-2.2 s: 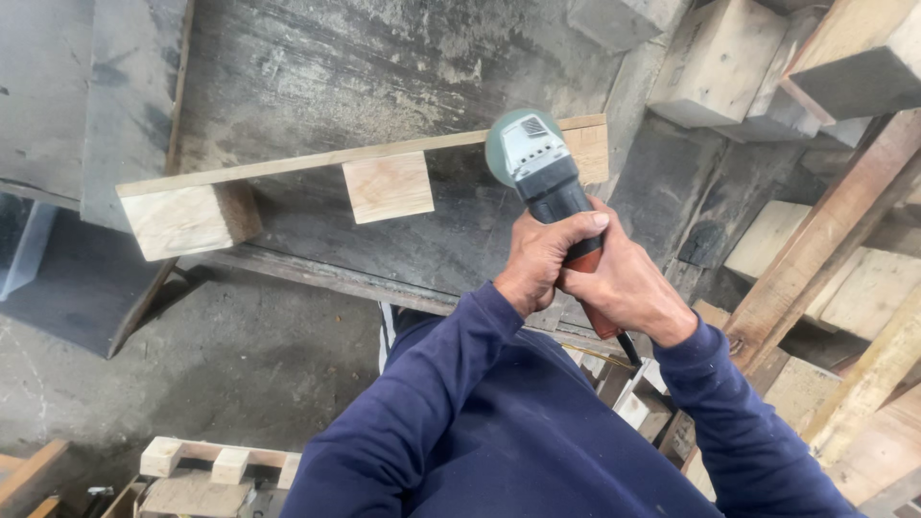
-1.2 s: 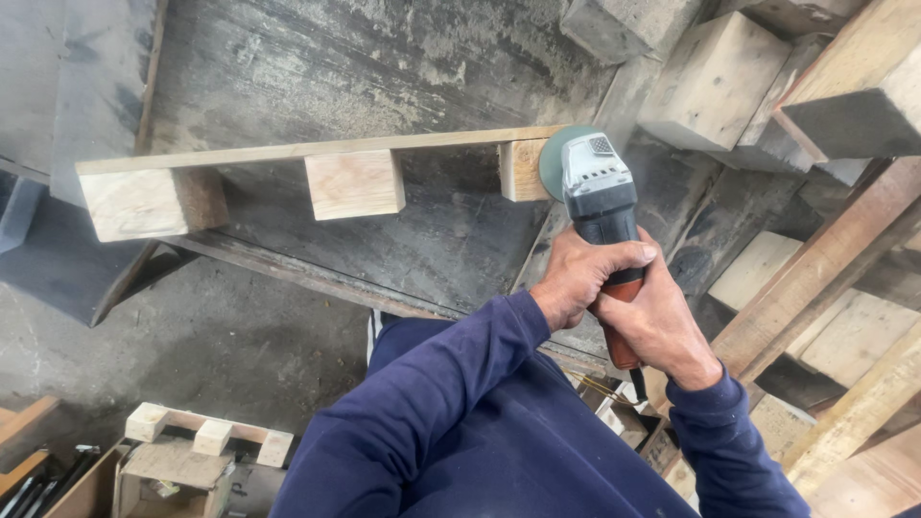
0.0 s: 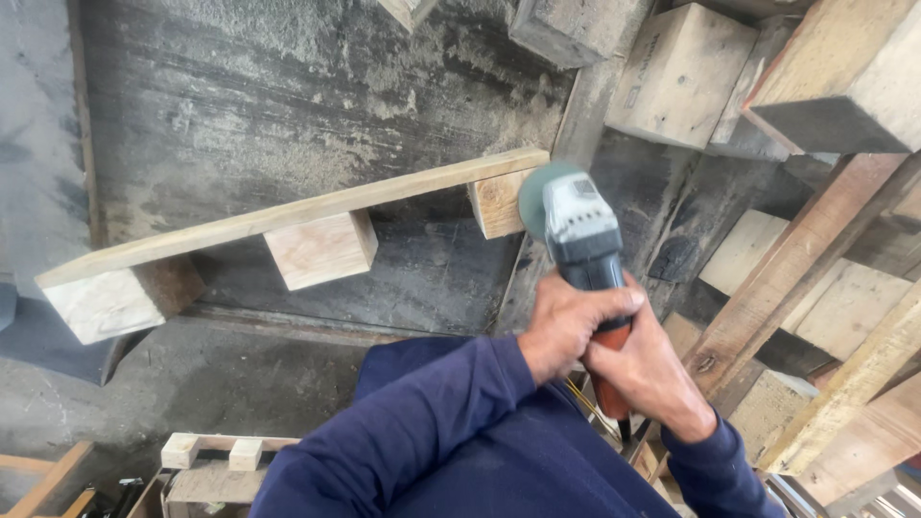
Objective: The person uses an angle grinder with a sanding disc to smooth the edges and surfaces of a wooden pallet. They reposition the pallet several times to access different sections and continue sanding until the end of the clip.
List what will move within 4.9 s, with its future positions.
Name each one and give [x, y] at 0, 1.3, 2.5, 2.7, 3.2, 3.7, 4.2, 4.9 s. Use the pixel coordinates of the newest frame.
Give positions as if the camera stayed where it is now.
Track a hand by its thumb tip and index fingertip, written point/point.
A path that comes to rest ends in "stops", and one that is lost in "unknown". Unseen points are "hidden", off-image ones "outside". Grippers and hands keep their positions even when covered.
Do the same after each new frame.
angle grinder with sanding disc: [591, 270] [575, 267] [583, 295] [587, 297] [559, 293] [520, 294] [555, 282] [504, 215]
left hand: [636, 294]/[626, 279] [619, 296]/[610, 284] [625, 321]/[617, 308] [627, 325]/[617, 308] [597, 327]/[591, 309] [558, 321]/[551, 298] [589, 310]/[579, 290] [539, 237]/[535, 223]
right hand: [574, 343]/[601, 267] [568, 343]/[599, 271] [565, 363]/[600, 288] [565, 367]/[593, 296] [545, 366]/[584, 290] [515, 359]/[548, 277] [538, 346]/[573, 275] [491, 286]/[537, 212]

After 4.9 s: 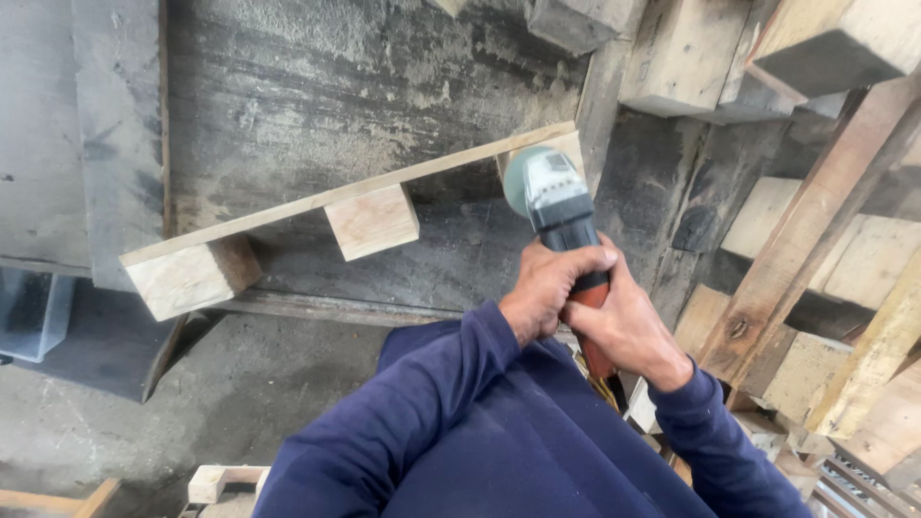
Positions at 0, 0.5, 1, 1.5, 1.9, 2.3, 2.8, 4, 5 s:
angle grinder with sanding disc: [568, 235] [560, 221] [570, 231] [574, 235] [571, 221] [579, 223] [590, 229] [604, 241] [607, 223]
left hand: [607, 254]/[596, 239] [600, 245]/[589, 231] [611, 251]/[598, 239] [615, 246]/[601, 234] [612, 244]/[604, 238] [621, 248]/[607, 236] [636, 238]/[624, 227] [641, 259]/[621, 242] [646, 240]/[626, 227]
right hand: [564, 303]/[599, 229] [558, 292]/[592, 215] [565, 299]/[592, 220] [566, 297]/[598, 219] [572, 291]/[597, 214] [582, 297]/[605, 220] [584, 292]/[613, 211] [600, 302]/[627, 228] [599, 283]/[625, 209]

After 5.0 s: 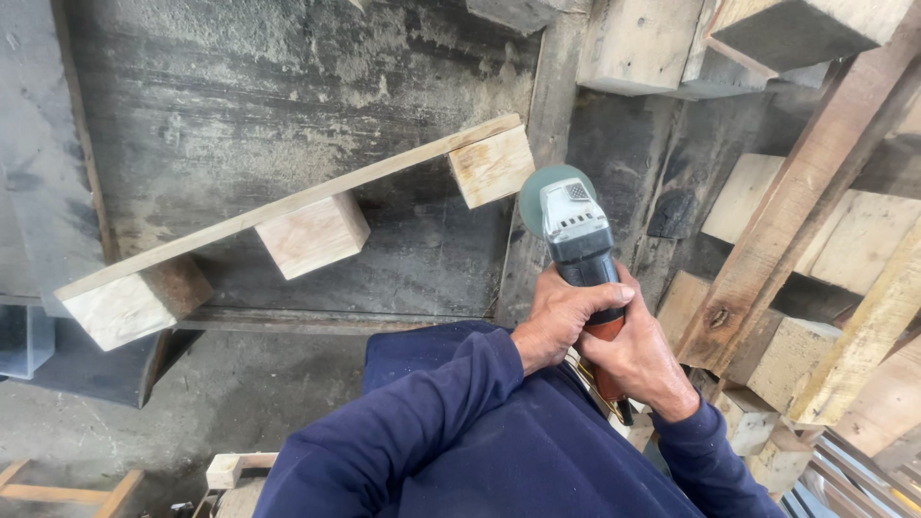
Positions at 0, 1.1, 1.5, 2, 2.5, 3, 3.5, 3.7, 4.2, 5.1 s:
angle grinder with sanding disc: [587, 266] [584, 255] [569, 266] [564, 300] [570, 289] [568, 261] [616, 255] [610, 255] [654, 320] [635, 314]
left hand: [623, 289]/[607, 270] [620, 277]/[607, 259] [606, 293]/[595, 276] [600, 322]/[591, 303] [606, 319]/[595, 300] [604, 284]/[593, 262] [651, 275]/[639, 256] [652, 284]/[644, 268] [684, 364]/[672, 340] [465, 247]/[431, 203]
right hand: [572, 329]/[607, 253] [572, 326]/[602, 248] [560, 337]/[594, 259] [551, 366]/[586, 287] [559, 362]/[599, 283] [559, 335]/[597, 250] [593, 318]/[644, 241] [594, 325]/[639, 248] [617, 383]/[643, 332] [594, 342]/[626, 301]

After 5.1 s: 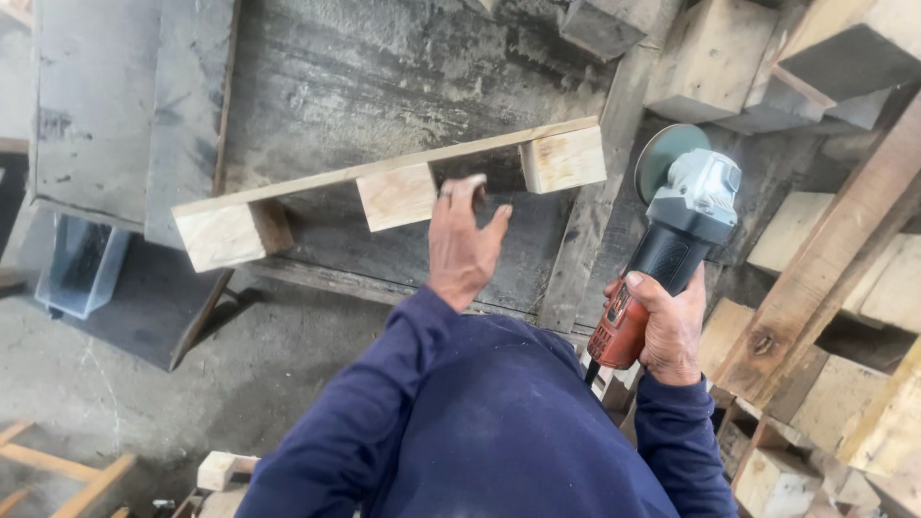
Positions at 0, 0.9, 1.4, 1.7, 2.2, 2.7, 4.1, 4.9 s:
angle grinder with sanding disc: [669, 252] [697, 244] [676, 231] [654, 229] [644, 240] [662, 259] [637, 255] [568, 293]
wooden pallet plank with three blocks: [394, 181] [325, 72] [356, 131] [363, 143] [362, 130] [393, 195] [420, 190] [420, 190]
left hand: [514, 214]/[484, 183] outside [205, 251]/[170, 186] [274, 250]/[266, 224] [366, 110]/[306, 42] [408, 245]/[378, 157] [477, 235]/[436, 167] [602, 319]/[596, 296]
right hand: [636, 278]/[660, 247] [663, 263]/[681, 241] [645, 259]/[662, 228] [626, 258]/[646, 223] [612, 269]/[627, 237] [632, 282]/[650, 254] [604, 283]/[628, 252] [564, 352]/[578, 283]

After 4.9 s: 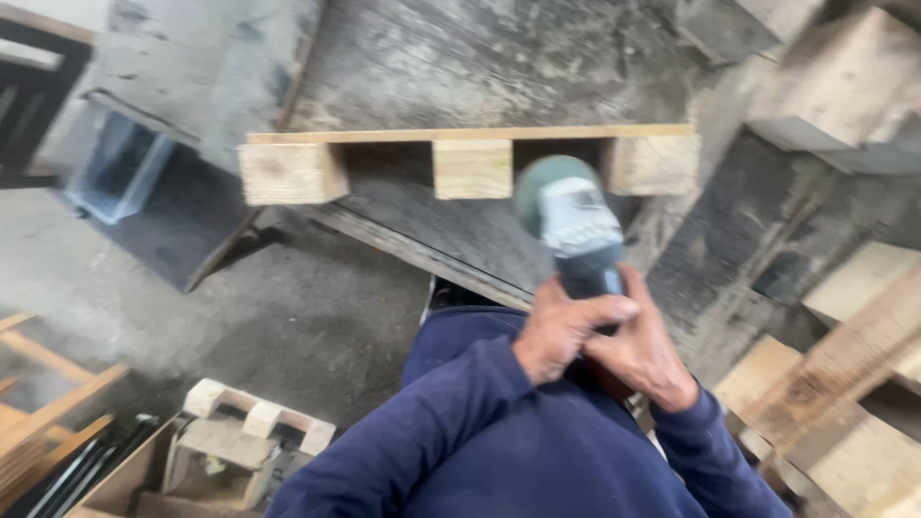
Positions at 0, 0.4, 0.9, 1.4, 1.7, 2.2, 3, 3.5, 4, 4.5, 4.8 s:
angle grinder with sanding disc: [591, 273] [589, 267] [573, 213] [572, 193] [568, 192] [573, 194] [568, 207] [563, 227] [557, 230] [560, 203] [563, 170]
left hand: [625, 304]/[622, 279] [614, 294]/[616, 280] [601, 230]/[597, 228] [596, 207]/[593, 209] [595, 201]/[595, 203] [593, 214]/[592, 219] [588, 225]/[592, 228] [583, 243]/[588, 240] [574, 249]/[581, 249] [575, 217]/[582, 217] [580, 178]/[588, 180]
right hand: [578, 335]/[604, 265] [579, 342]/[608, 256] [548, 271]/[603, 212] [546, 242]/[601, 190] [547, 241]/[599, 184] [550, 254]/[604, 196] [545, 265]/[606, 210] [540, 277]/[602, 224] [534, 286]/[594, 234] [538, 262]/[596, 198] [547, 230]/[603, 166]

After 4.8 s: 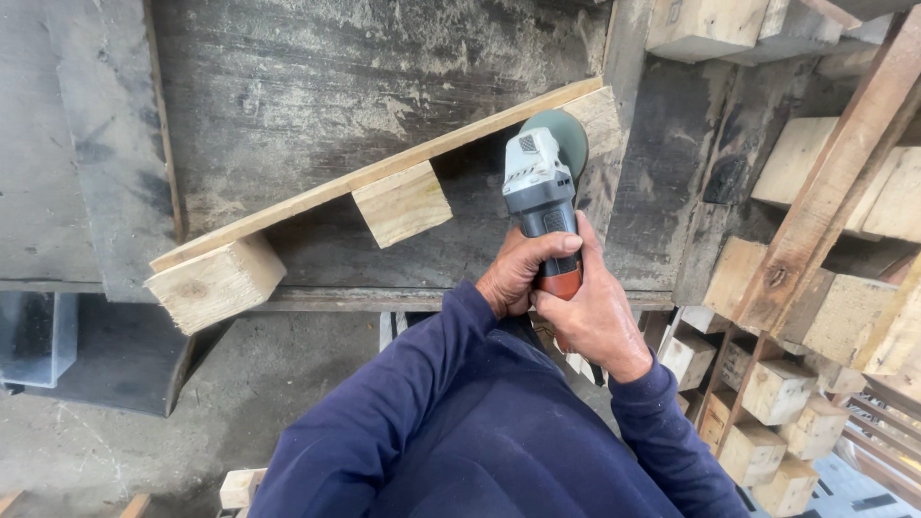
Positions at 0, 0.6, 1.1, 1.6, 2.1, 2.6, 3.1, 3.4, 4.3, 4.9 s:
angle grinder with sanding disc: [548, 222] [555, 253] [615, 259] [606, 255] [624, 253] [649, 227] [605, 232] [609, 236] [675, 237] [616, 237]
left hand: [571, 239]/[573, 223] [579, 273]/[579, 256] [651, 282]/[640, 268] [640, 271]/[625, 251] [661, 272]/[649, 253] [682, 246]/[671, 234] [638, 244]/[624, 229] [649, 251]/[637, 236] [708, 251]/[694, 243] [653, 246]/[633, 234]
right hand: [542, 296]/[589, 211] [549, 327]/[594, 243] [607, 333]/[628, 252] [602, 321]/[624, 242] [616, 320]/[638, 247] [634, 292]/[660, 224] [603, 301]/[617, 218] [607, 306]/[624, 226] [658, 297]/[680, 231] [619, 307]/[623, 231]

